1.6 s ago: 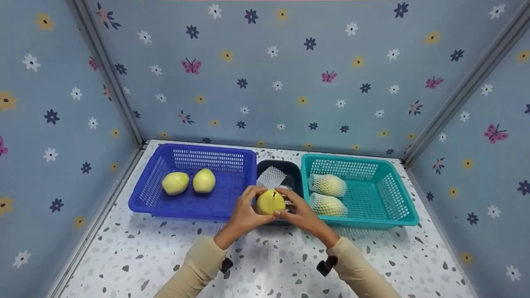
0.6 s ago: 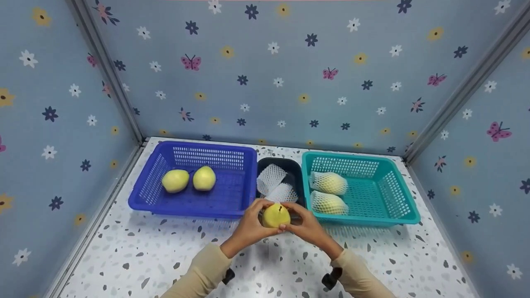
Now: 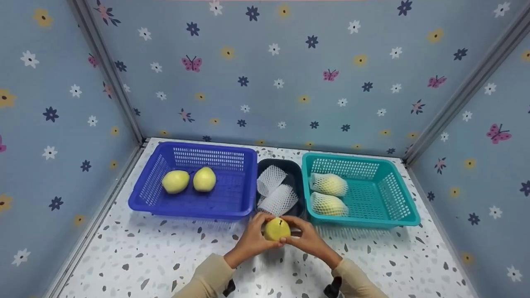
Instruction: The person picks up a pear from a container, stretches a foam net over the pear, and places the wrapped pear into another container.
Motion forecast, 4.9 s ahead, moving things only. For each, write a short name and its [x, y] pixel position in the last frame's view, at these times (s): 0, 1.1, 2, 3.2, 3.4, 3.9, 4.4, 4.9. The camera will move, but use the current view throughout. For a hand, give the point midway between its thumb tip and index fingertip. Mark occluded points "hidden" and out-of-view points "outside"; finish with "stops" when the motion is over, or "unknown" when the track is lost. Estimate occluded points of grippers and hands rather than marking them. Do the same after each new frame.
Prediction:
yellow pear: [277, 230] [275, 241] stops
left hand: [274, 226] [272, 239] stops
right hand: [275, 223] [273, 235] [276, 208] [266, 202] [267, 199] [274, 186] [278, 182] [283, 179]

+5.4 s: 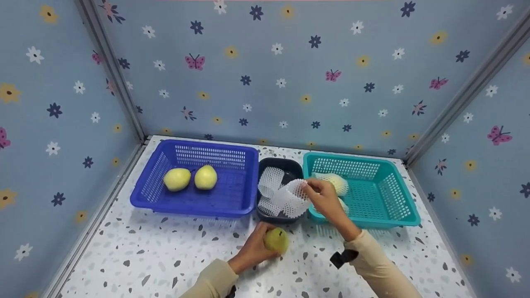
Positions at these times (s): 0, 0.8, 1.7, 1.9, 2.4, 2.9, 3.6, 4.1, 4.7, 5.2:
white foam net sleeve: [291, 199] [292, 202] [284, 209] [283, 215] [281, 224] [271, 224] [281, 229] [279, 234] [278, 237] [278, 241]
left hand: [272, 237] [269, 209] [260, 194] [265, 198] [271, 206] [272, 209] [268, 210] [263, 215] [261, 219] [262, 222]
right hand: [295, 180] [297, 183] [296, 186] [292, 192] [279, 208] [279, 207] [281, 212] [280, 219] stops

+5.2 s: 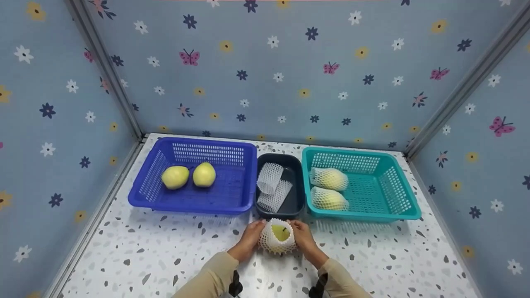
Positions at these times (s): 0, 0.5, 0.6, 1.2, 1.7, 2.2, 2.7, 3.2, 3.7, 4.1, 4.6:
yellow pear: [277, 238] [278, 239] [277, 239] [275, 238] [278, 234] [276, 229] [278, 230] [275, 225] stops
white foam net sleeve: [277, 237] [278, 237] [277, 237] [273, 235] [277, 232] [274, 226] [279, 229] [275, 224] stops

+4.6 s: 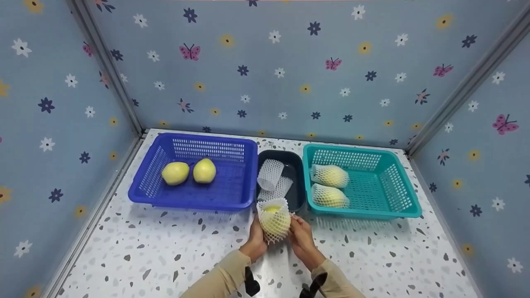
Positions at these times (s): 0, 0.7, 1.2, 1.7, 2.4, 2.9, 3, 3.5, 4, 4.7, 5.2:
yellow pear: [275, 221] [275, 223] [276, 223] [288, 215] [344, 175] [366, 175] [367, 178] [366, 190] [361, 195] [361, 194] [366, 196]
white foam net sleeve: [274, 219] [274, 221] [276, 222] [288, 212] [342, 171] [363, 171] [365, 175] [363, 187] [357, 193] [358, 192] [363, 194]
left hand: [259, 206] [263, 206] [266, 208] [267, 213] [243, 188] [232, 193] stops
right hand: [282, 212] [277, 209] [270, 219] [282, 207] [335, 171] [358, 171] [360, 174] [361, 186] [356, 192] [357, 190] [346, 180]

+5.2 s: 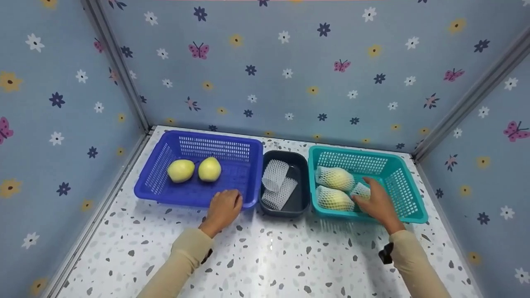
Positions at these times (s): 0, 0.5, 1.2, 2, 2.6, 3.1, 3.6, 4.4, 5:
yellow pear: [210, 170] [210, 170] [210, 170] [210, 170] [210, 170] [214, 170] [215, 167] [217, 161] [227, 150]
left hand: [235, 195] [235, 195] [235, 195] [224, 163] [215, 146] [207, 155] [212, 163] [214, 155] [221, 143]
right hand: [351, 183] [324, 197] [314, 204] stops

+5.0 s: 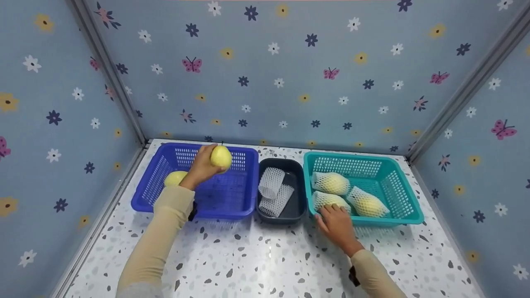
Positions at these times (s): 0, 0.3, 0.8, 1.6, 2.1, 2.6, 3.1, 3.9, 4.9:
yellow pear: [220, 159] [231, 164] [251, 182] [266, 209] [275, 214] [278, 220] [278, 232] [277, 239] [277, 241]
left hand: [216, 153] [228, 158] [247, 179] [263, 207] [272, 211] [275, 217] [275, 229] [274, 237] [273, 238]
right hand: [311, 209] [311, 209] [311, 210] [311, 206] [278, 208] [276, 214] [275, 228] [273, 235] [268, 184]

